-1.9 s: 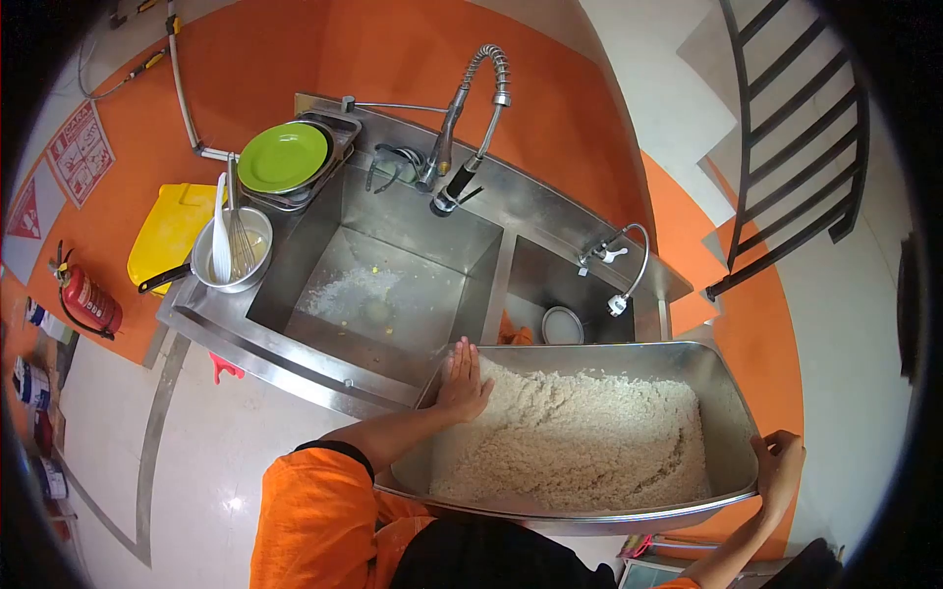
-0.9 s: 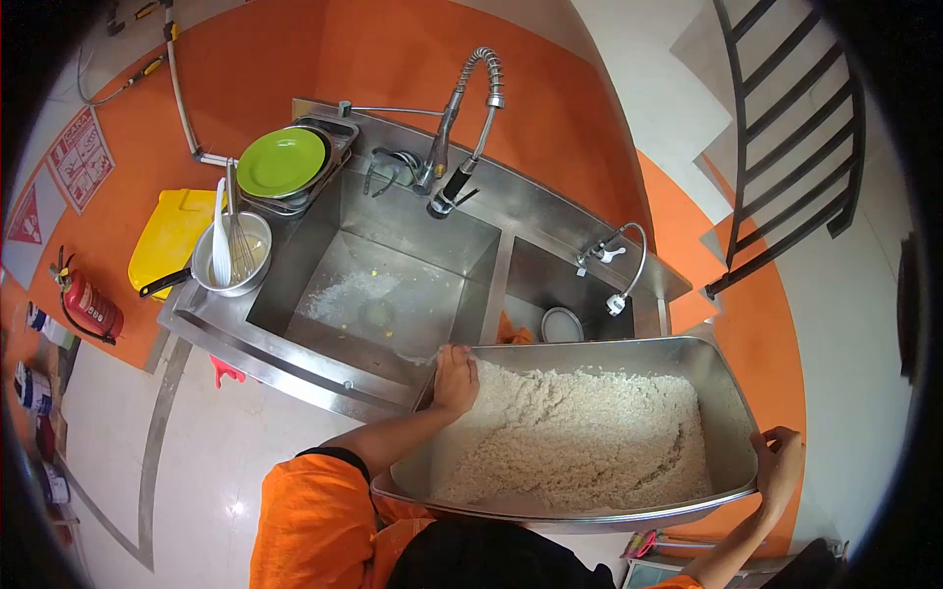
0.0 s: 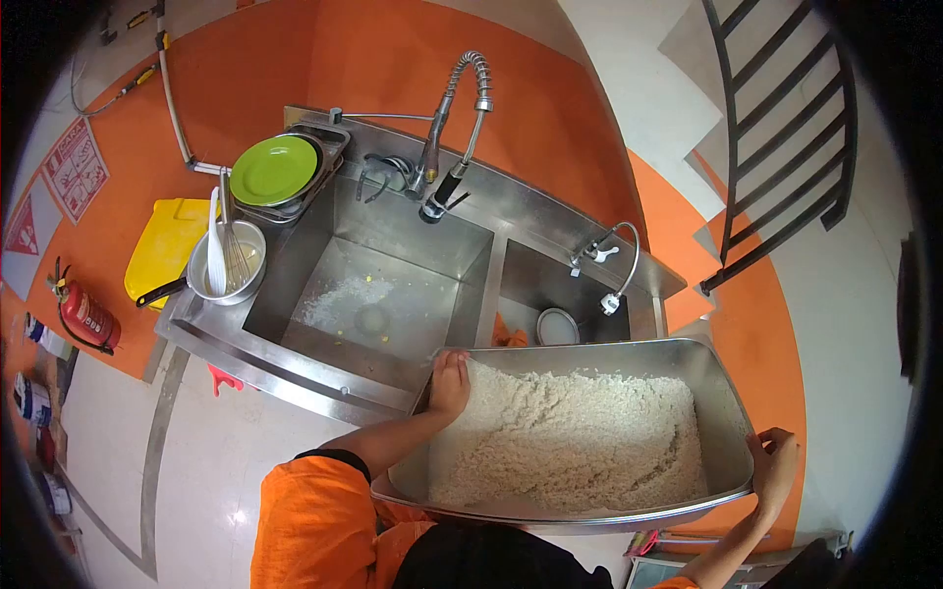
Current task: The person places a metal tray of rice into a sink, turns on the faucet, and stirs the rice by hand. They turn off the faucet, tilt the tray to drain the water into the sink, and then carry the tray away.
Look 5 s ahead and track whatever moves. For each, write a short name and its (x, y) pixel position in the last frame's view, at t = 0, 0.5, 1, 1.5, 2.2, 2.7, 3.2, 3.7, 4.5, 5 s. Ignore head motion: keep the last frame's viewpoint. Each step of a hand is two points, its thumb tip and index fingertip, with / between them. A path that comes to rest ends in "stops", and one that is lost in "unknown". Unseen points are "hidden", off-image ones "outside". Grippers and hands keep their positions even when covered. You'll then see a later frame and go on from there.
right hand: (753, 435)/(760, 439) (761, 431)/(768, 434) (758, 431)/(764, 437) (758, 431)/(764, 438) (761, 430)/(769, 419) (759, 428)/(769, 420) (764, 419)/(772, 413) (765, 408)/(774, 401) (765, 405)/(771, 401) (765, 397)/(771, 393)

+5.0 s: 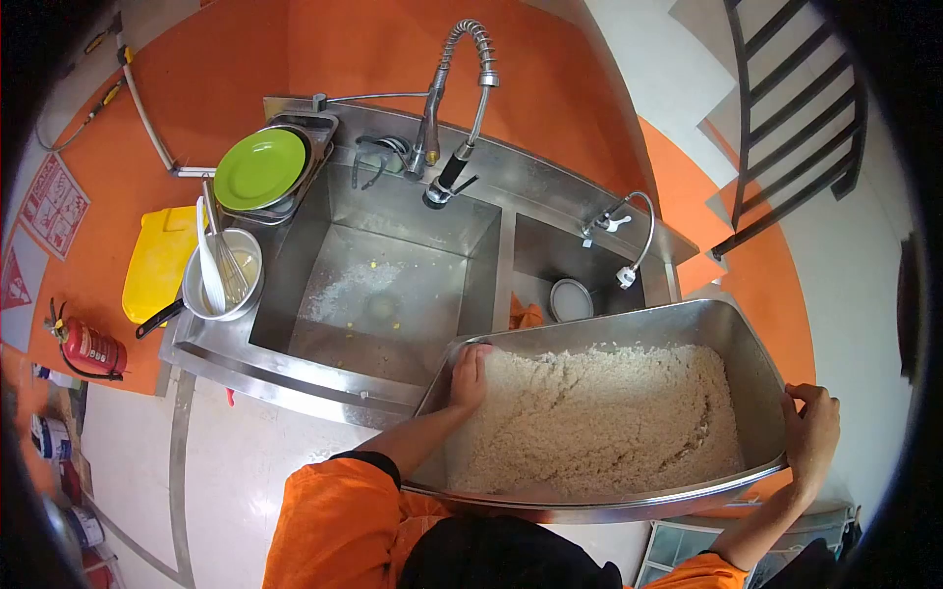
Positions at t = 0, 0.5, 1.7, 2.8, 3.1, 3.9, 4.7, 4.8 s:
metal tray of rice: (595, 412) (593, 410) (591, 406) (590, 403) (590, 402) (590, 399) stops
right hand: (792, 394)/(797, 389) (792, 392)/(800, 384) (792, 386)/(797, 378) (794, 376)/(801, 370) (795, 371)/(802, 365) (794, 369)/(801, 363) (793, 359)/(799, 353) (793, 357)/(799, 352)

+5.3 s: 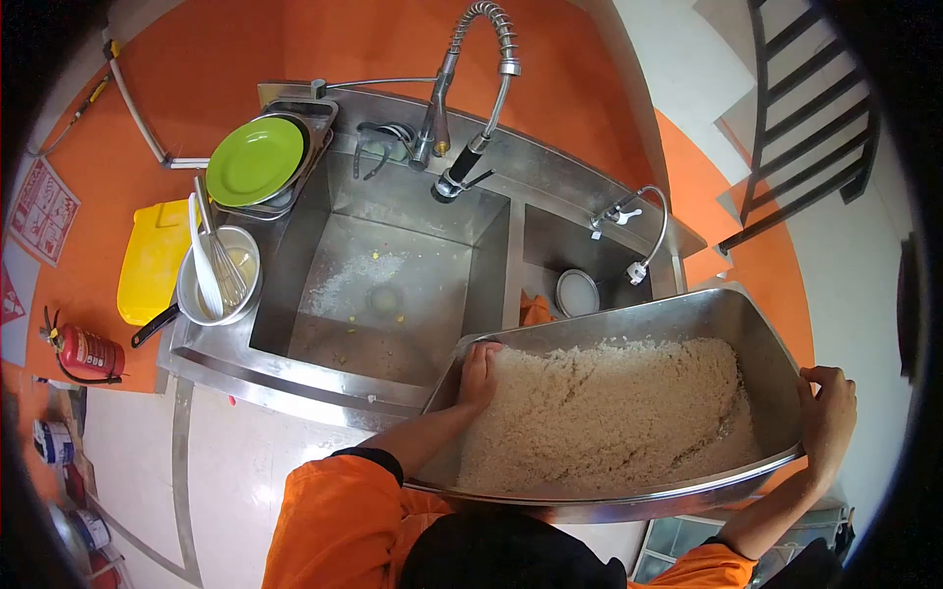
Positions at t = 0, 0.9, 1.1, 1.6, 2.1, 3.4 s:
metal tray of rice: (606, 406) (606, 403) (607, 403) (606, 402) (607, 400) (612, 432)
left hand: (490, 347)/(496, 344) (490, 345)/(496, 343) (490, 345)/(496, 344) (490, 345)/(496, 344) (488, 346)/(495, 344) (516, 332)/(537, 338)
right hand: (809, 378)/(817, 373) (807, 375)/(815, 368) (807, 376)/(815, 368) (807, 373)/(814, 366) (808, 371)/(815, 363) (759, 450)/(763, 451)

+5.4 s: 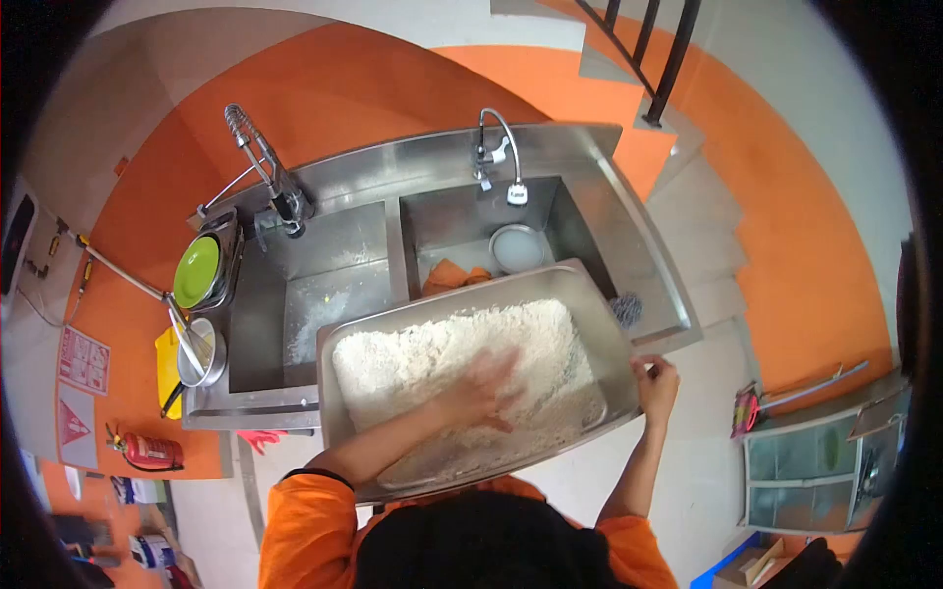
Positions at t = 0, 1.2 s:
left hand: (535, 380)/(536, 345) (346, 325)/(320, 306)
right hand: (639, 356)/(645, 359) (626, 395)/(646, 397)

